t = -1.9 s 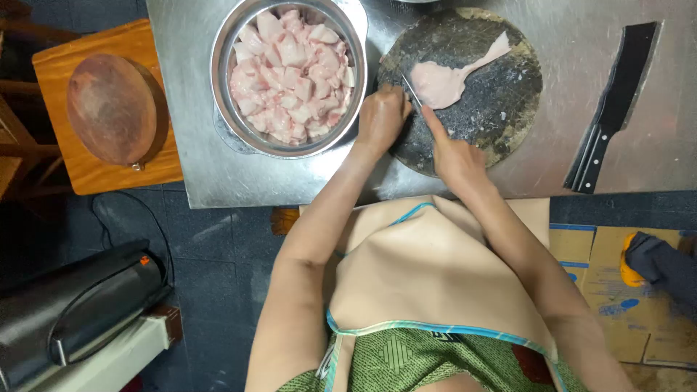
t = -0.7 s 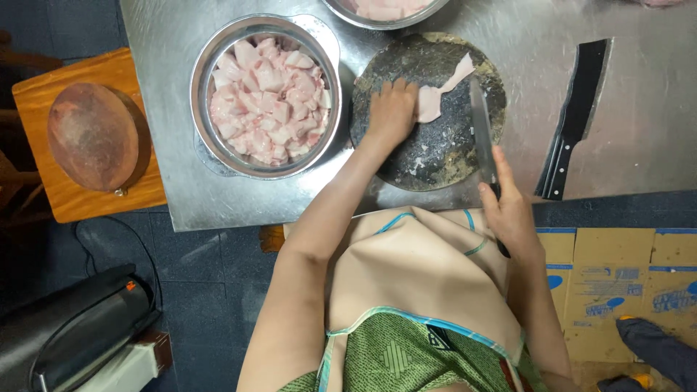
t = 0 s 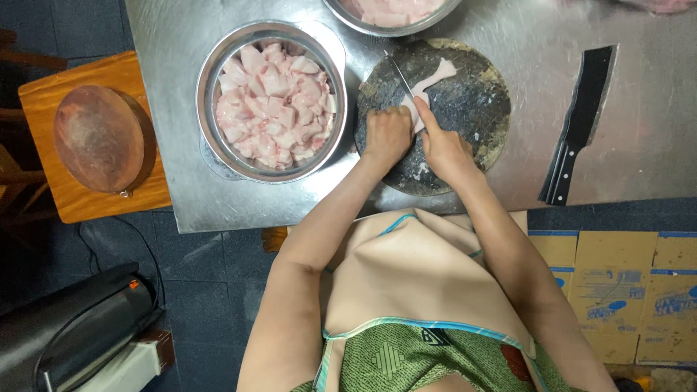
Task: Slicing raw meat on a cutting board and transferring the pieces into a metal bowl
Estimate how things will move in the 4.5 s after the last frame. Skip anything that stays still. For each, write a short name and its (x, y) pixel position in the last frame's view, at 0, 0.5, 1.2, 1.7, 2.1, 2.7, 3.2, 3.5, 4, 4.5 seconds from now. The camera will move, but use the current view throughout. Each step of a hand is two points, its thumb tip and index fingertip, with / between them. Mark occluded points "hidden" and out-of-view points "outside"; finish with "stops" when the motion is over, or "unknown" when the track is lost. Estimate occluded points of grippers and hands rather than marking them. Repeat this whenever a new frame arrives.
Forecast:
kitchen knife with black handle: (412, 96) (448, 156) (406, 104) (427, 145) (422, 136) (476, 155) (484, 158) (484, 158) (450, 152) (445, 124)
raw meat piece with a long thin tail: (418, 103) (424, 109) (424, 106) (425, 108) (424, 107) (427, 97) (436, 72) (442, 92) (442, 110) (437, 91)
left hand: (411, 121)/(401, 119) (406, 133)/(396, 111) (395, 119)/(395, 116) (399, 120)/(402, 118) (395, 119)/(385, 103) (422, 106)/(414, 84) (435, 98)/(436, 80) (440, 110)/(448, 90) (423, 108)/(418, 89) (432, 94)/(425, 97)
right hand: (426, 135)/(418, 98) (462, 195)/(456, 156) (412, 139)/(407, 101) (429, 167)/(425, 129) (428, 162)/(424, 125) (472, 179)/(485, 140) (480, 183)/(496, 141) (479, 185)/(494, 147) (452, 190)/(453, 153) (446, 156)/(446, 112)

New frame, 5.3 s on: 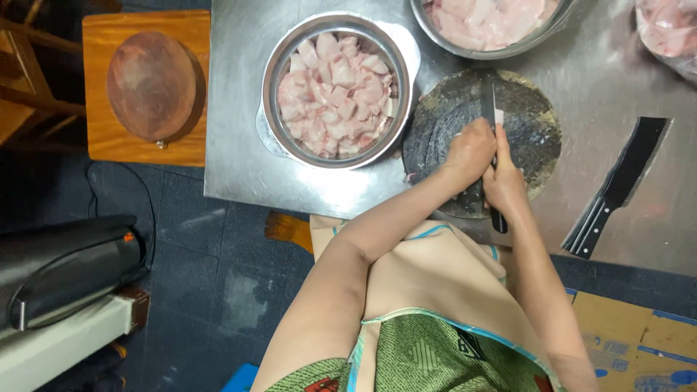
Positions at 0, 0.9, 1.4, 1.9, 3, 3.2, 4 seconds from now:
kitchen knife with black handle: (491, 133) (493, 153) (492, 159) (501, 170) (526, 178) (528, 181) (528, 170)
raw meat piece with a long thin tail: (495, 120) (482, 138) (487, 130) (487, 134) (465, 108) (329, 67) hidden
left hand: (494, 130)/(482, 131) (469, 135)/(469, 130) (480, 121)/(478, 111) (478, 141)/(478, 95) (484, 126)/(492, 103) (346, 76)/(340, 52) (361, 86)/(364, 94)
right hand: (479, 162)/(495, 122) (488, 185)/(497, 147) (490, 189)/(496, 145) (496, 190)/(513, 149) (512, 196)/(541, 168) stops

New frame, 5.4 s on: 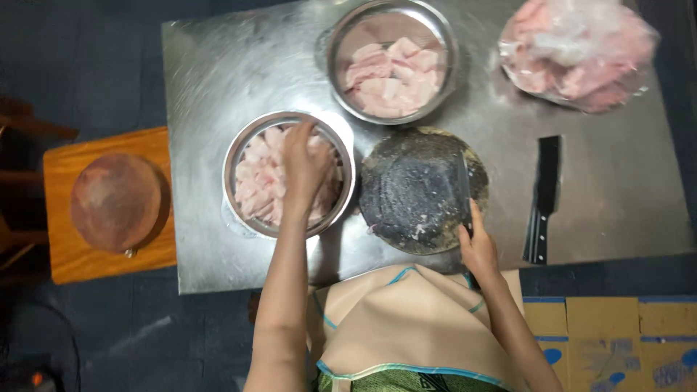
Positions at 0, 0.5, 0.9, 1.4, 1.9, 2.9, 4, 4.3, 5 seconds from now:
kitchen knife with black handle: (466, 207) (466, 206) (467, 206) (468, 204) (471, 215) (467, 225) (429, 191) (424, 182) (431, 199)
broad slab of raw pink meat: hidden hidden hidden (387, 56) (425, 176) (414, 185) (420, 179) (421, 178) (426, 183)
left hand: (327, 147)/(318, 122) (371, 60)/(375, 54) (374, 70)/(367, 63) (394, 65)/(381, 36) (431, 190)/(416, 162) (403, 182)/(398, 150) (418, 181)/(408, 175) stops
right hand: (465, 226)/(473, 200) (462, 228)/(473, 201) (462, 230)/(473, 206) (464, 229)/(474, 205) (467, 235)/(477, 205) (462, 241)/(470, 211) (436, 222)/(432, 191) (431, 214)/(427, 181) (437, 228)/(434, 196)

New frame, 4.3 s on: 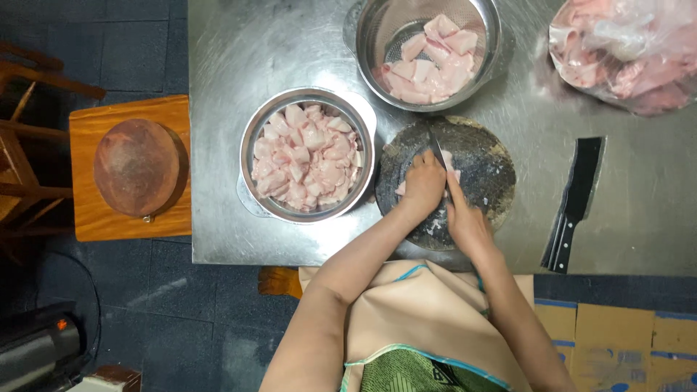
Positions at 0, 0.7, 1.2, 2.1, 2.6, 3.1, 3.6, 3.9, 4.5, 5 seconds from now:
kitchen knife with black handle: (445, 174) (451, 193) (458, 217) (433, 163) (438, 174) (450, 179) (430, 204) (409, 166) (478, 234) (503, 223)
left hand: (436, 167)/(431, 164) (436, 170)/(432, 167) (418, 194)/(413, 160) (429, 168)/(420, 163) (428, 169)/(424, 168) (411, 178)/(405, 157) (408, 175)/(407, 174) (403, 176)/(405, 175) (407, 162)/(410, 155) (455, 182)/(459, 168)
right hand: (449, 209)/(449, 173) (454, 224)/(455, 190) (458, 243)/(461, 205) (437, 195)/(435, 161) (437, 206)/(441, 173) (456, 200)/(454, 165) (439, 231)/(434, 198) (418, 193)/(411, 162) (483, 251)/(485, 214) (498, 237)/(518, 209)

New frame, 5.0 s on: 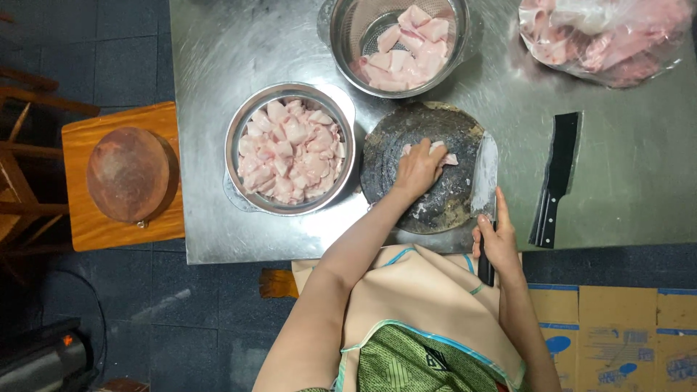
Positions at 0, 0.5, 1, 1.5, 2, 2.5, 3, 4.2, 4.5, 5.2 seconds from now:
kitchen knife with black handle: (486, 203) (476, 205) (474, 191) (476, 182) stops
broad slab of raw pink meat: (429, 152) (354, 137) hidden hidden hidden hidden hidden hidden hidden hidden
small chunk of raw meat: (450, 159) (450, 159) (450, 159) (429, 137) hidden hidden hidden hidden hidden hidden
raw pink meat strips: hidden hidden hidden hidden hidden hidden hidden (412, 152) (428, 133) (436, 153)
flat pale piece of raw meat: hidden hidden hidden hidden hidden hidden hidden (392, 150) (369, 166) (369, 166)
left hand: (439, 168)/(442, 154) (360, 139)/(361, 125) (430, 152)/(433, 140) (438, 155)/(441, 148) (374, 146)/(372, 128) (394, 50)/(415, 21) (412, 41)/(417, 39) (407, 159)/(392, 156) (423, 148)/(423, 126) (419, 165)/(422, 141)
right hand: (482, 217)/(500, 188) (472, 218)/(491, 190) (467, 205)/(484, 175) (468, 203)/(486, 173) (466, 204)/(484, 174) (465, 202)/(483, 174) (464, 201)/(483, 176) (465, 197)/(483, 167) (467, 200)/(485, 172) (462, 200)/(483, 167)

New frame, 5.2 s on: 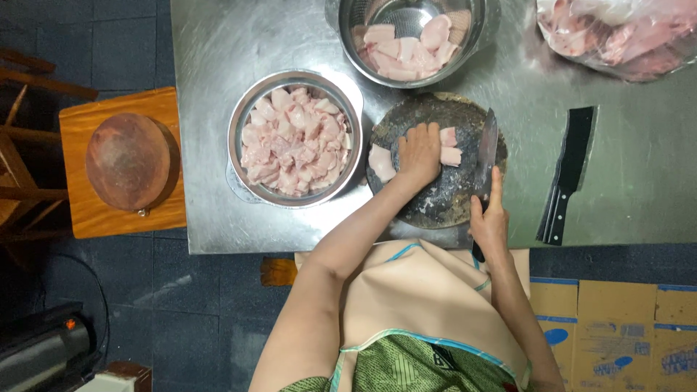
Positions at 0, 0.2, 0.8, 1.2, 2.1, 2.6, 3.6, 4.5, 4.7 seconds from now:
kitchen knife with black handle: (485, 179) (484, 191) (468, 184) (454, 147) (477, 204) (458, 166) (458, 181) (455, 182) (465, 204)
left hand: (430, 159)/(434, 134) (436, 171)/(435, 135) (442, 145)/(438, 141) (448, 146)/(441, 146) (442, 170)/(430, 139) (450, 156)/(442, 155) (439, 153)/(434, 145) (436, 143)/(433, 142) (418, 165)/(418, 136)
right hand: (474, 196)/(497, 163) (479, 205)/(495, 173) (466, 219)/(470, 183) (454, 174)/(456, 136) (481, 231)/(482, 190) (460, 189)/(459, 152) (458, 213)/(459, 176) (454, 206)/(456, 168) (468, 223)/(467, 187)

